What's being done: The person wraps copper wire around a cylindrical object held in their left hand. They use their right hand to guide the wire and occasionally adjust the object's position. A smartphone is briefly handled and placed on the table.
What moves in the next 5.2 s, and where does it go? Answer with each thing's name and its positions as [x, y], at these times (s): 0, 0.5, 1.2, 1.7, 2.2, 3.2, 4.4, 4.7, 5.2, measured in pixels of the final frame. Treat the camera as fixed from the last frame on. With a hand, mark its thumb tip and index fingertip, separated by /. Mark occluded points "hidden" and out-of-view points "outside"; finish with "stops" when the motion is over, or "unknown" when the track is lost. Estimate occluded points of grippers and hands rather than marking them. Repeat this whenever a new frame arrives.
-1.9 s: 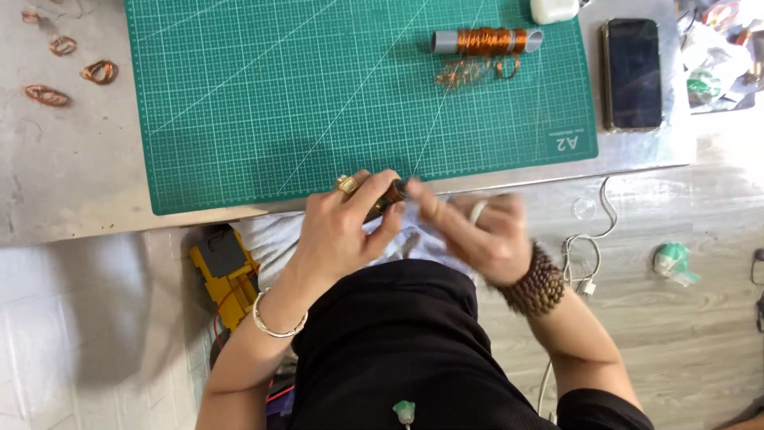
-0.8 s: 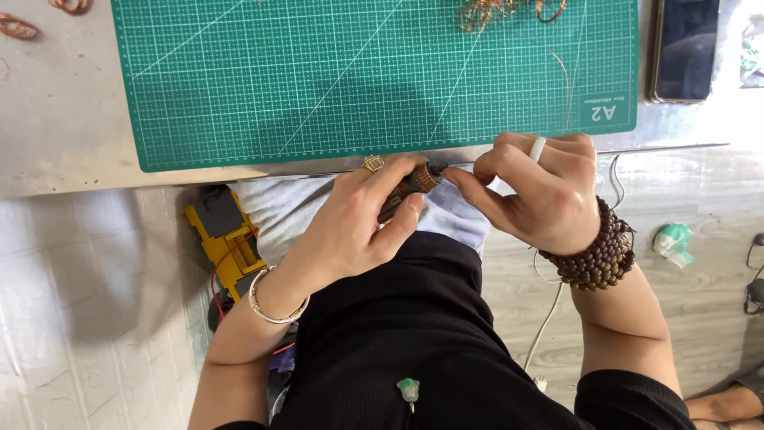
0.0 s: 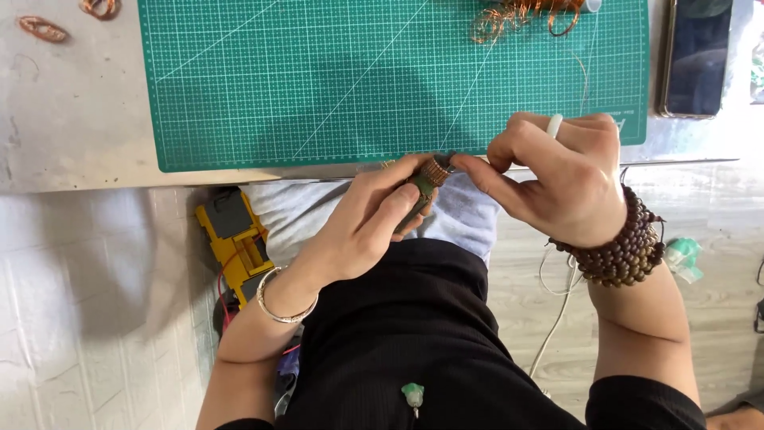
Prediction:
motor armature with copper wire: [423, 189] [423, 196] [414, 208] [413, 227] [418, 179] [413, 174] [362, 130] [352, 121] [326, 105]
left hand: [419, 185]/[454, 175] [417, 199]/[454, 174] [438, 214]/[431, 221] [435, 234]/[435, 228] [412, 170]/[437, 159] [401, 164]/[431, 137] [325, 91]/[361, 85] [307, 82]/[335, 74] [279, 65]/[310, 55]
right hand: [454, 161]/[506, 167] [456, 164]/[510, 170] [458, 182]/[511, 197] [445, 193]/[480, 199] [460, 178]/[462, 180] [430, 188]/[437, 172] [399, 159]/[393, 181] [388, 154]/[381, 176] [384, 150]/[402, 181]

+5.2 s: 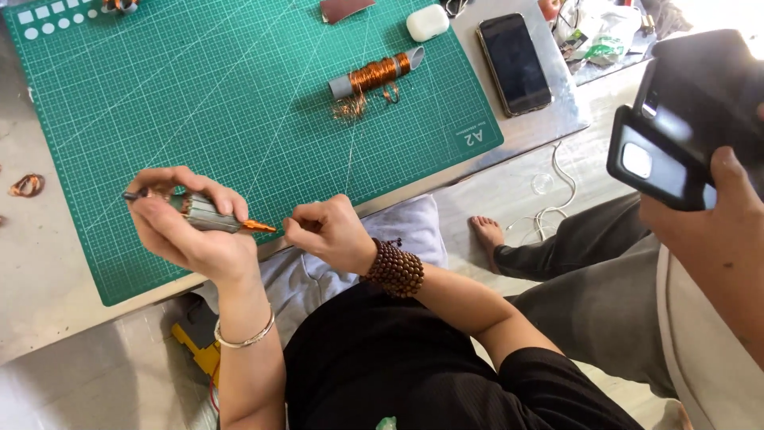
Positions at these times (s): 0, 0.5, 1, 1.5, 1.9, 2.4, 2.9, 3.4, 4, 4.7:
motor armature with copper wire: [201, 211] [175, 214] [211, 211] [206, 205] [211, 201] [226, 202] [228, 202] [235, 201] [233, 203] [226, 207]
black smartphone with corner camera: [657, 167] [657, 167] [657, 167] [657, 167] [657, 167] [657, 167] [659, 216] [641, 221] [554, 185] [475, 138]
dark gray smartphone with camera bar: [692, 131] [692, 131] [692, 131] [692, 131] [692, 131] [692, 131] [699, 209] [685, 192] [552, 165] [441, 120]
left hand: [144, 199]/[177, 180] [109, 210]/[138, 182] [159, 207]/[179, 179] [155, 193]/[177, 174] [159, 184]/[185, 169] [179, 180]/[203, 169] [179, 180]/[207, 171] [188, 180]/[216, 170] [187, 179]/[214, 174] [182, 182]/[212, 177]
right hand: [287, 222]/[312, 241] [286, 214]/[316, 235] [258, 226]/[253, 203] [457, 173]/[456, 123] [629, 185]/[599, 110] [683, 213]/[622, 130] [626, 196]/[612, 127] [597, 188]/[607, 141] [485, 193]/[481, 133] [425, 148]/[414, 144]

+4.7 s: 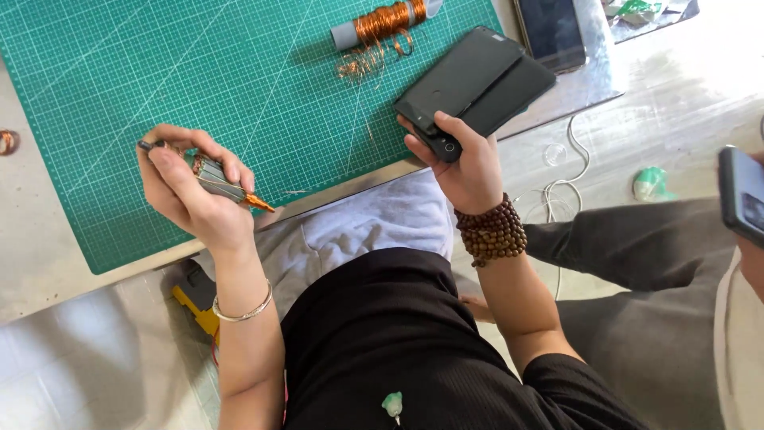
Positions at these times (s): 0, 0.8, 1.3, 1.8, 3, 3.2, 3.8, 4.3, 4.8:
motor armature with copper wire: [211, 177] [214, 177] [209, 177] [204, 176] [195, 166] [196, 167] [192, 171] stops
black smartphone with corner camera: [499, 105] [503, 113] [506, 101] [569, 43] [624, 2] [607, 9] [497, 134] [404, 247] [383, 246]
dark gray smartphone with camera bar: [458, 81] [441, 75] stops
left hand: [157, 148]/[194, 141] [160, 150]/[196, 141] [154, 150]/[192, 143] [148, 147]/[187, 143] [145, 132]/[173, 131] [144, 133]/[177, 131] [138, 136]/[168, 133] stops
right hand: [439, 114]/[426, 108] [465, 128]/[455, 125] [484, 115]/[475, 122] [554, 87]/[579, 55] [661, 31]/[646, 16] [628, 50]/[630, 23] [497, 138]/[485, 82] [387, 253]/[381, 252] [364, 286]/[381, 218]

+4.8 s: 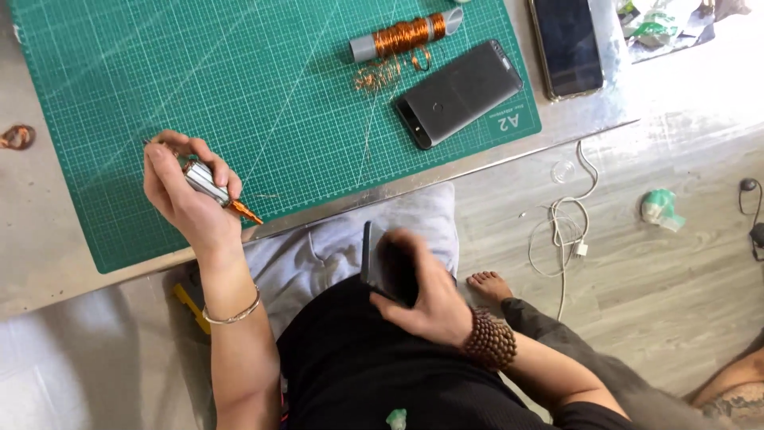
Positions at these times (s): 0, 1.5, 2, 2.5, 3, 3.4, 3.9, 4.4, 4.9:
black smartphone with corner camera: [392, 265] [493, 152] [493, 148] [577, 79] [633, 64] [652, 60] [741, 122] [750, 139] hidden
right hand: [368, 302]/[389, 234] [537, 158]/[450, 116] [541, 153]/[448, 107] [540, 87]/[595, 42] [619, 17]/outside [661, 39]/[636, 33] outside outside unknown

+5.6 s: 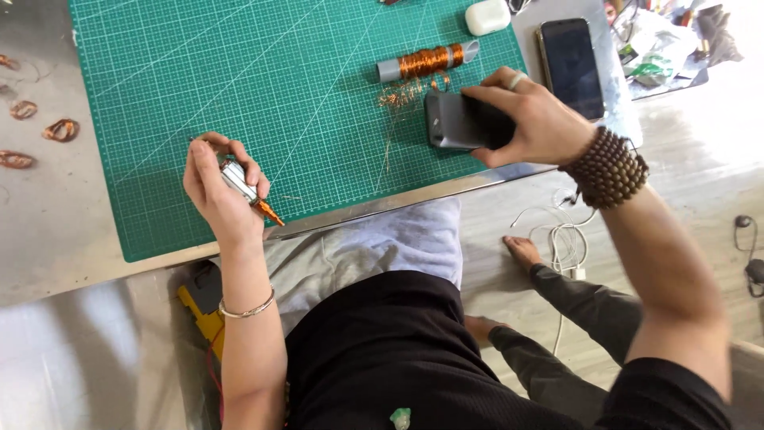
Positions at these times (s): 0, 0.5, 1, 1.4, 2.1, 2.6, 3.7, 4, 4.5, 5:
motor armature with copper wire: [236, 179] [238, 181] [239, 181] [239, 180] [237, 178] [240, 182] [242, 184] [242, 177] [253, 184] [256, 189]
dark gray smartphone with camera bar: [475, 121] [509, 105] [482, 103] [497, 100] [587, 98] outside outside hidden hidden hidden
left hand: [200, 144]/[229, 147] [200, 143]/[231, 146] [199, 144]/[229, 147] [200, 143]/[228, 145] [197, 140]/[225, 142] [203, 142]/[230, 147] [207, 144]/[232, 148] [214, 140]/[233, 146] [212, 156]/[246, 146] [213, 168]/[251, 156]
right hand: [478, 159]/[465, 89] [546, 102]/[464, 86] [469, 130]/[493, 78] [506, 115]/[514, 71] [606, 128]/[583, 65] outside outside outside [302, 218]/[295, 204] [323, 215]/[331, 237]

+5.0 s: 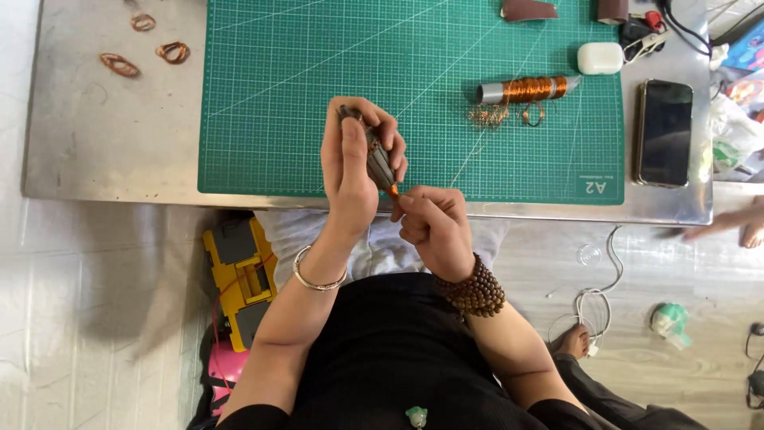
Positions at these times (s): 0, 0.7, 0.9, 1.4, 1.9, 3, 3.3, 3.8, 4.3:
motor armature with copper wire: [374, 155] [382, 165] [381, 169] [379, 166] [380, 165] [401, 142] [401, 147] [417, 156] [431, 147]
left hand: [347, 124]/[377, 123] [389, 151]/[396, 140] [386, 148]/[390, 142] [373, 137]/[378, 133] [387, 147]/[391, 136] [372, 116]/[381, 113] [380, 129]/[387, 121] [396, 143]/[401, 135] [392, 147]/[414, 123]
right hand: [403, 200]/[406, 223] [409, 216]/[424, 241] [412, 216]/[406, 238] [420, 216]/[412, 234] [427, 213]/[424, 184] [436, 176]/[435, 166] [431, 164]/[437, 186] [448, 166]/[462, 189] [467, 161]/[483, 178]

